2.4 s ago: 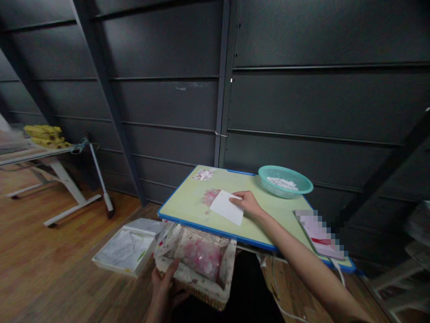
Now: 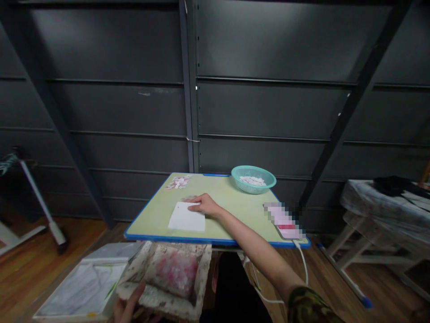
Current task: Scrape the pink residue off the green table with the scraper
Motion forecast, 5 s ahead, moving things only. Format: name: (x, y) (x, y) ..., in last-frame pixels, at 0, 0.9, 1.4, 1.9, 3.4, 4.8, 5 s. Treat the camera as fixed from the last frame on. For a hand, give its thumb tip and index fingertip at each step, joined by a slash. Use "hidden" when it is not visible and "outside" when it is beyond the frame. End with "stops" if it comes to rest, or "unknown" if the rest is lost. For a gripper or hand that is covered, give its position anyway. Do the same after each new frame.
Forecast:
white plastic scraper card: (187, 217) (197, 197) (216, 197) (207, 201) (212, 207) stops
fabric-lined wicker basket with pink contents: (168, 278) (173, 280) (177, 281) hidden (179, 280) hidden (181, 281)
left hand: (148, 278)/(137, 280) (149, 284)/(135, 286) (154, 284)/(141, 284) unknown
right hand: (191, 207)/(187, 203) (202, 192)/(199, 191) (217, 191)/(214, 191) (210, 193)/(208, 193) (213, 199)/(211, 199) (212, 198)/(211, 198) (214, 196)/(212, 195)

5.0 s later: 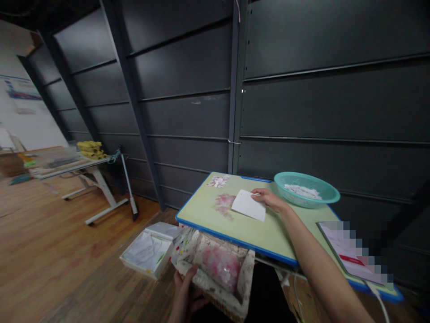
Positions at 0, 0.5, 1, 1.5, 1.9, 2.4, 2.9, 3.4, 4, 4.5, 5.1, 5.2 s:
white plastic scraper card: (249, 205) (254, 220) (244, 235) (252, 229) (254, 232) (251, 238) (256, 241) (260, 239) (260, 238) (262, 238) (256, 241) (256, 239)
right hand: (252, 198)/(249, 197) (248, 201)/(248, 206) (231, 215)/(233, 214) (238, 213)/(236, 213) (240, 215)/(238, 217) (236, 215)/(235, 217) (237, 220)/(234, 216) (239, 220)/(234, 216) (236, 218)/(235, 216) (236, 218)/(234, 216) (241, 215)/(235, 217) (240, 215)/(235, 217)

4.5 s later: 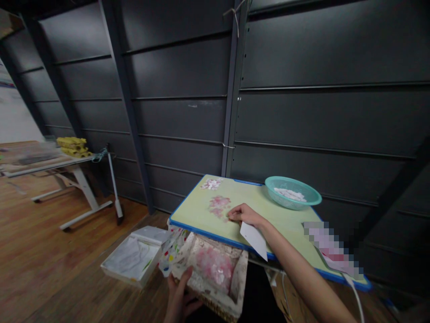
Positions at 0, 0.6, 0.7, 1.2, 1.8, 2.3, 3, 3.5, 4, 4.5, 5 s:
white plastic scraper card: (254, 239) (249, 242) (248, 240) (247, 240) (247, 240) (252, 241) (249, 239) (246, 237) (253, 216) (246, 207) (238, 217)
right hand: (230, 220)/(228, 218) (234, 217)/(229, 219) (234, 217)/(229, 219) (235, 216)/(229, 217) (229, 220)/(226, 220) (234, 217)/(227, 216) (231, 212)/(233, 215) (229, 210)/(232, 214) (253, 193)/(255, 203) (251, 194)/(256, 199) (242, 200)/(248, 205)

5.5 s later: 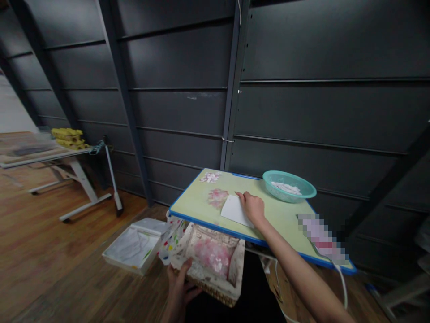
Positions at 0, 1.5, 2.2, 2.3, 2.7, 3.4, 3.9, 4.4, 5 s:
white plastic scraper card: (236, 210) (228, 215) (232, 202) (233, 200) (228, 200) (239, 204) (231, 200) (228, 201) (237, 205)
right hand: (237, 196)/(243, 202) (230, 198)/(235, 203) (233, 187)/(239, 192) (234, 185)/(240, 190) (230, 185)/(235, 190) (238, 188)/(243, 194) (230, 185)/(236, 190) (229, 185)/(234, 190) (240, 188)/(246, 195)

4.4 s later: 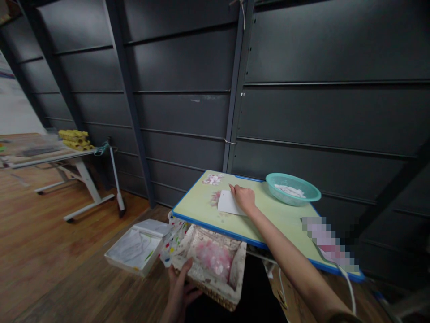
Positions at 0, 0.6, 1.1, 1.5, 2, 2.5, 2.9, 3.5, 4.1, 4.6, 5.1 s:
white plastic scraper card: (231, 203) (240, 207) (239, 213) (236, 211) (239, 210) (228, 210) (225, 214) (245, 207) (228, 211) (224, 212) (229, 207)
right hand: (232, 187)/(237, 192) (243, 190)/(249, 197) (241, 195)/(247, 202) (238, 194)/(244, 200) (244, 194)/(249, 201) (232, 194)/(238, 200) (230, 196)/(235, 201) (252, 190)/(256, 197) (233, 195)/(237, 200) (230, 196)/(234, 201) (236, 191)/(241, 197)

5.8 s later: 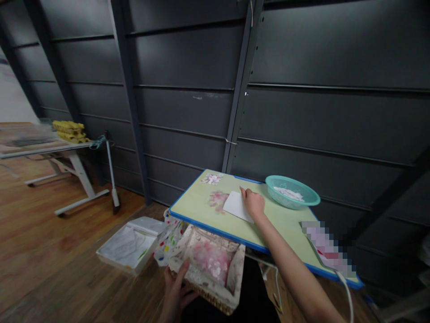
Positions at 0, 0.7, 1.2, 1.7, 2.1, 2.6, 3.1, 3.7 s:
white plastic scraper card: (237, 205) (234, 201) (229, 207) (231, 203) (227, 202) (222, 213) (220, 216) (225, 200)
right hand: (243, 190)/(248, 196) (237, 188)/(242, 193) (235, 189)/(239, 196) (236, 188)/(240, 195) (231, 187)/(235, 193) (227, 195)/(232, 201) (227, 198)/(230, 204) (230, 185)/(235, 191)

